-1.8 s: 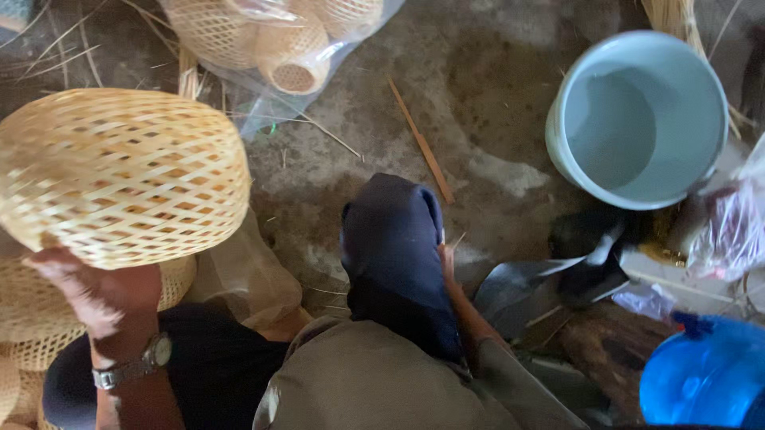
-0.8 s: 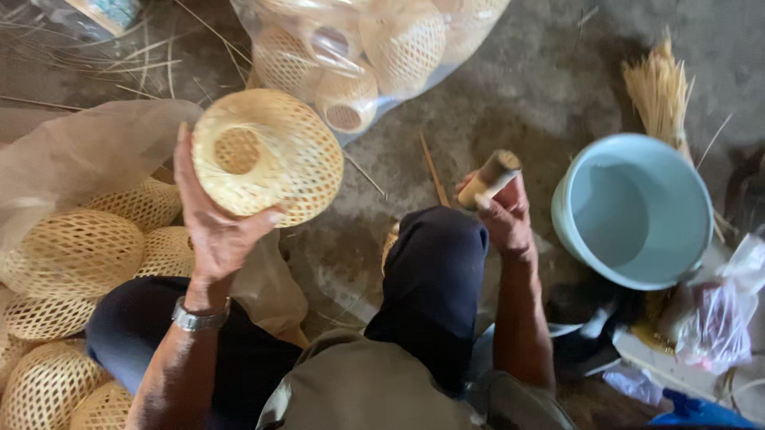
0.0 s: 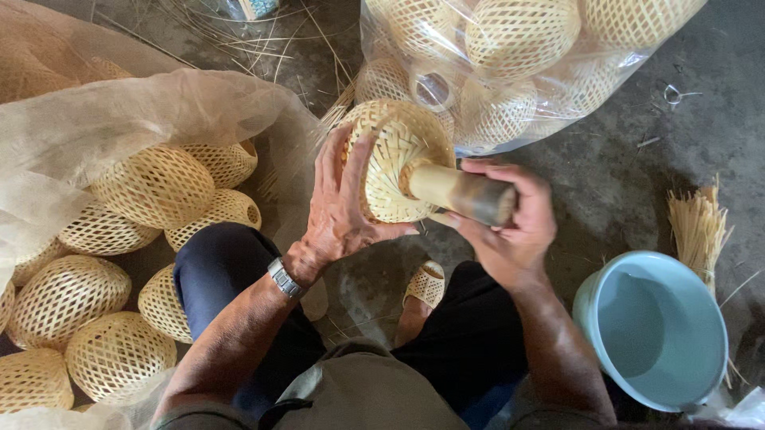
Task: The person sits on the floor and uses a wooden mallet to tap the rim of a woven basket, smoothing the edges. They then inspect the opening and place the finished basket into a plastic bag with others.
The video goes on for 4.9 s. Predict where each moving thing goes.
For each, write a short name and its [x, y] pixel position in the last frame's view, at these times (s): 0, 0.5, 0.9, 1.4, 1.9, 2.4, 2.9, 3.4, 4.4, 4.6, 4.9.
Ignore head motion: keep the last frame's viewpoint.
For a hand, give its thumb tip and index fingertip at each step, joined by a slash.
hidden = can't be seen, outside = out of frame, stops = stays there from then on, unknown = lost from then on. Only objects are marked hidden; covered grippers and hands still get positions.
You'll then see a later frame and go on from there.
woven bamboo basket: [397, 159] [394, 152] [380, 152] [379, 153] [409, 165] [440, 137] [388, 78] [372, 78] [377, 68] stops
cylindrical wooden mallet: [460, 192] [433, 194] [535, 166] [387, 281] stops
left hand: [413, 234]/[365, 131] [419, 227]/[365, 141] [390, 218]/[315, 123] [393, 225]/[316, 126] [385, 217]/[341, 134] [407, 182]/[363, 84] [369, 128]/[334, 78] [361, 129]/[328, 100] [372, 149]/[337, 112] stops
right hand: [446, 215]/[492, 169] [397, 207]/[428, 166] [542, 178]/[588, 157] [387, 250]/[389, 250] [474, 175]/[441, 148] [521, 147]/[497, 99] [422, 149]/[472, 87] [379, 150]/[412, 116] [388, 132]/[412, 125] [382, 132]/[404, 124] [385, 134]/[404, 124]

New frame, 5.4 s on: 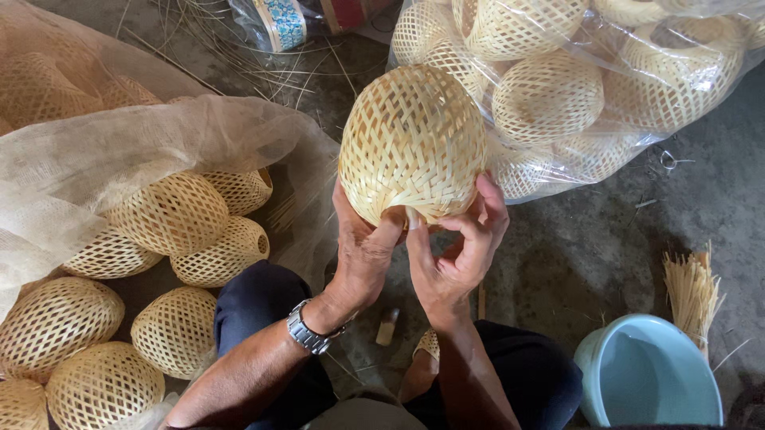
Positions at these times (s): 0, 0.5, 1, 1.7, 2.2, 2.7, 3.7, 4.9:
woven bamboo basket: [412, 146] [410, 149] [414, 148] [415, 150] [422, 153] [432, 156] [416, 158] [412, 153]
left hand: [398, 214]/[356, 164] [400, 213]/[354, 163] [399, 213]/[343, 145] [401, 214]/[346, 153] [410, 213]/[350, 144] [415, 213]/[342, 138] [401, 207]/[346, 147] [400, 206]/[342, 149]

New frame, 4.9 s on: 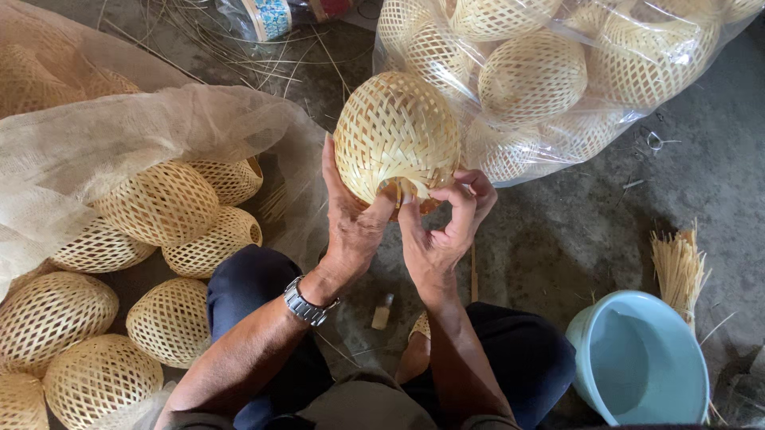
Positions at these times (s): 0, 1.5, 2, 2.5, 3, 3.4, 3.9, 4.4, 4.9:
woven bamboo basket: [397, 141] [414, 152] [410, 154] [407, 148] [404, 152] [411, 152] [407, 145] [403, 152] [405, 152]
left hand: [388, 194]/[329, 141] [398, 196]/[352, 134] [396, 190]/[350, 130] [391, 194]/[344, 137] [392, 191]/[341, 137] [397, 188]/[351, 135] [399, 195]/[340, 133] [393, 196]/[341, 139] [391, 192]/[349, 139]
right hand: [409, 196]/[436, 190] [408, 201]/[446, 197] [407, 199]/[439, 204] [402, 202]/[440, 200] [407, 199]/[439, 193] [410, 208]/[451, 197] [407, 203]/[446, 192] [404, 202]/[437, 195] [401, 204]/[437, 192]

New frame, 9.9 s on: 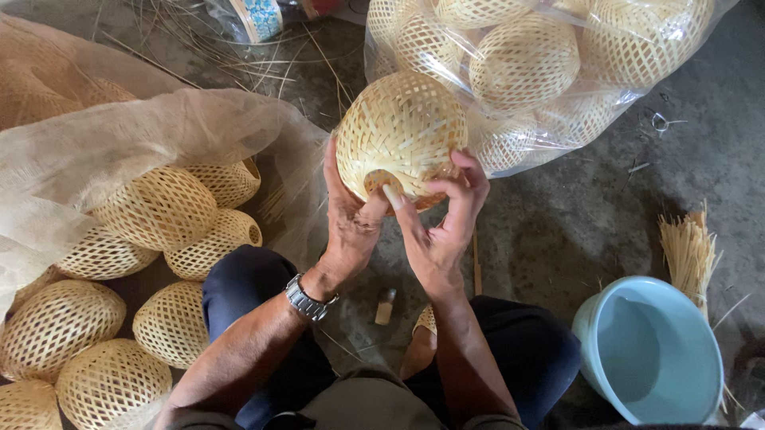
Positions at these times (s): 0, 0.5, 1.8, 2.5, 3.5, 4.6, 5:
right hand: [390, 197]/[429, 187] [395, 197]/[433, 190] [397, 198]/[436, 185] [397, 201]/[439, 181] [401, 202]/[445, 184] [399, 204]/[437, 183] [397, 199]/[430, 192]

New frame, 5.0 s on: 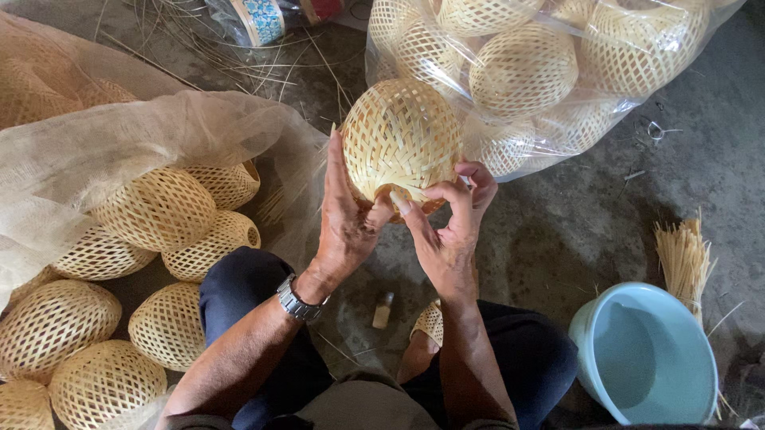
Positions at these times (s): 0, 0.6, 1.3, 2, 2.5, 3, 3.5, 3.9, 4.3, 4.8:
woven bamboo basket: [400, 146] [399, 134] [403, 146] [407, 148] [415, 152] [410, 148] stops
left hand: [389, 197]/[333, 130] [390, 190]/[333, 129] [381, 200]/[345, 141] [383, 199]/[352, 141] [384, 207]/[360, 143] [384, 203]/[352, 142] [381, 203]/[345, 145] stops
right hand: [397, 201]/[430, 194] [398, 202]/[431, 191] [394, 203]/[438, 189] [392, 206]/[441, 188] [392, 212]/[442, 199] [394, 213]/[436, 201] [391, 213]/[428, 205] [392, 217]/[440, 199] [394, 211]/[430, 200] [397, 210]/[443, 195]

